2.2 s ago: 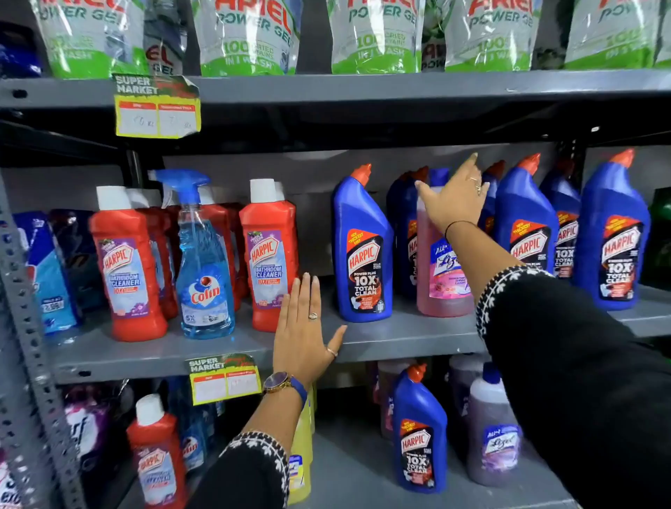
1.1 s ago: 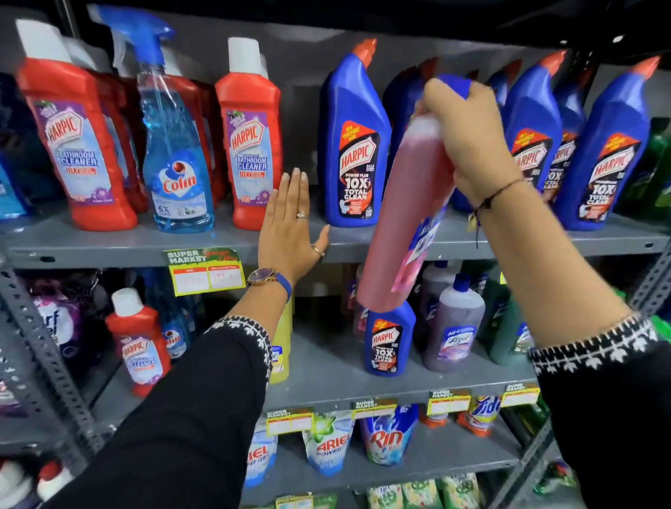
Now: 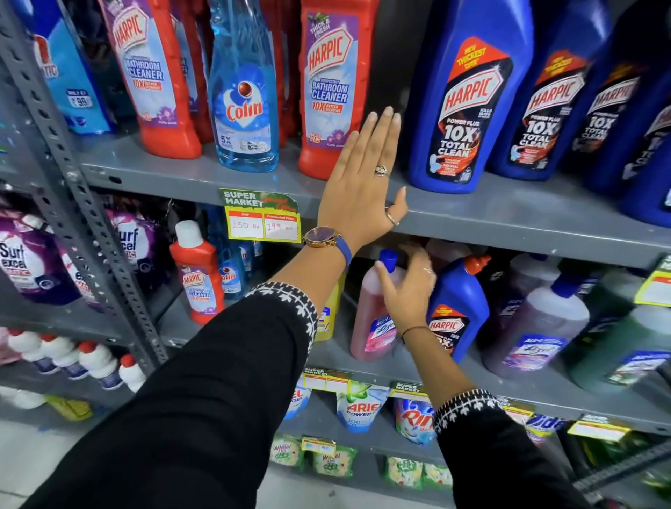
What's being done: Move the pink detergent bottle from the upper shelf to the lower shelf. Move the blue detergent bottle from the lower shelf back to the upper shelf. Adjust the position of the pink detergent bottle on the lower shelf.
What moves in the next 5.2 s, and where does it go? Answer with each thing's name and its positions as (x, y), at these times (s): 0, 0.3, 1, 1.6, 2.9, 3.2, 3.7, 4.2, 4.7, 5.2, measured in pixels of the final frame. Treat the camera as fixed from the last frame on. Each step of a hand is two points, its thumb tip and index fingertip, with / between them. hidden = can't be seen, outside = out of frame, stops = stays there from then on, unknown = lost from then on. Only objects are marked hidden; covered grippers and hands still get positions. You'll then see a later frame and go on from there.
pink Lizol bottle: (375, 312) (375, 312) (375, 312) (375, 312) (375, 312) (375, 312) (377, 308) (423, 302) (447, 310) (451, 315)
blue Harpic bottle: (455, 312) (446, 314) (456, 334) (604, 169) (596, 101) (605, 96) stops
left hand: (399, 183)/(389, 118) (397, 183)/(389, 118) (396, 185)/(390, 117) (392, 191)/(383, 117) (396, 185)/(382, 122) (395, 186)/(385, 119) (394, 187)/(385, 119) (394, 185)/(386, 118) (393, 184)/(385, 119) (387, 202)/(381, 141)
right hand: (379, 262)/(398, 252) (444, 259)/(486, 270) (452, 271)/(470, 277) outside outside (486, 195)/(578, 179) (355, 291)/(416, 263) (401, 283)/(459, 272) (427, 294)/(486, 282) (416, 370)/(468, 354)

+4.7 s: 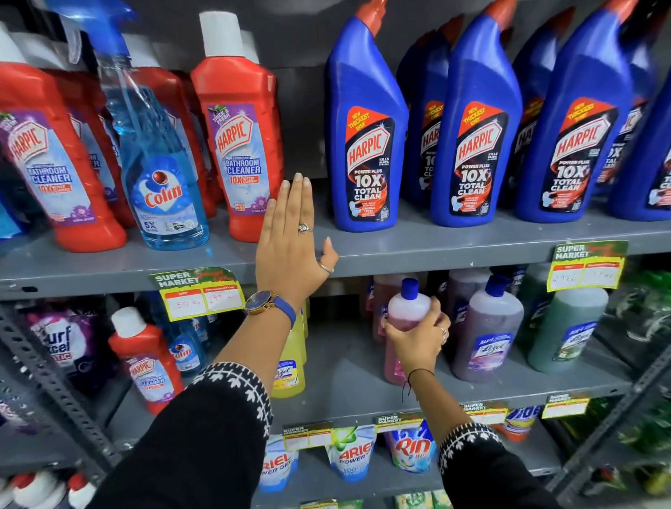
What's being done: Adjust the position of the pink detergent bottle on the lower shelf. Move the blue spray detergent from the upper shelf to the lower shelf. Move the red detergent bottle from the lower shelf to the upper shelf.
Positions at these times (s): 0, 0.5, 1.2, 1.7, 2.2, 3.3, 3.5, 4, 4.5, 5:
blue Colin spray bottle: (152, 147) (152, 147) (152, 147) (148, 141) (95, 147) (150, 365) (178, 365) (166, 369) (150, 379) (150, 379)
red Harpic bathroom cleaner bottle: (146, 362) (146, 362) (146, 362) (146, 362) (146, 362) (146, 362) (146, 362) (146, 362) (152, 357) (107, 368)
left hand: (321, 235)/(299, 181) (319, 252)/(299, 201) outside outside outside outside stops
right hand: (383, 322)/(431, 298) (391, 400)/(435, 369) (22, 352)/(25, 292) (126, 187)/(195, 173) (71, 191)/(158, 174) (143, 393)/(203, 365) (168, 392)/(228, 369) (174, 397)/(225, 376) (122, 379)/(183, 358) (80, 393)/(150, 358)

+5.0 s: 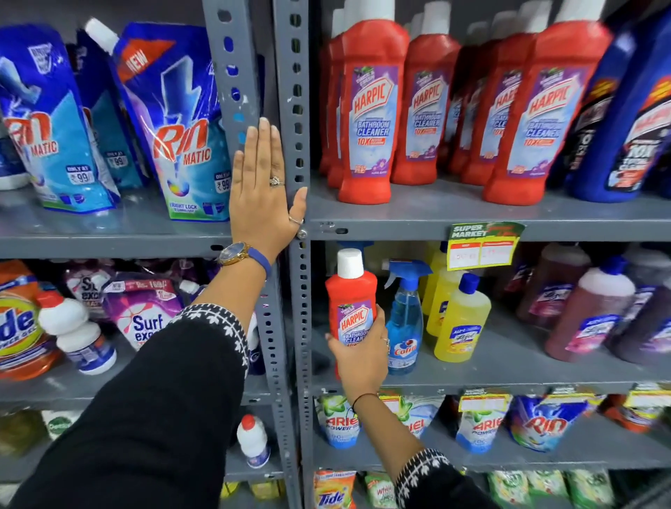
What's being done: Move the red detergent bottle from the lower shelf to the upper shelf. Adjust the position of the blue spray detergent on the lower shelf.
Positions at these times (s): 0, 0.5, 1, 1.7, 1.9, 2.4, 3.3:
blue Colin spray bottle: (404, 322) (404, 322) (404, 322) (404, 322) (404, 322) (404, 322) (354, 321)
red Harpic bathroom cleaner bottle: (351, 313) (385, 309) (454, 153) (450, 102) stops
right hand: (326, 333)/(378, 309) (343, 330)/(398, 300) (391, 184)/(482, 159) (409, 131)/(482, 106) (410, 133)/(480, 107) (350, 263)/(404, 224) (346, 309)/(368, 293)

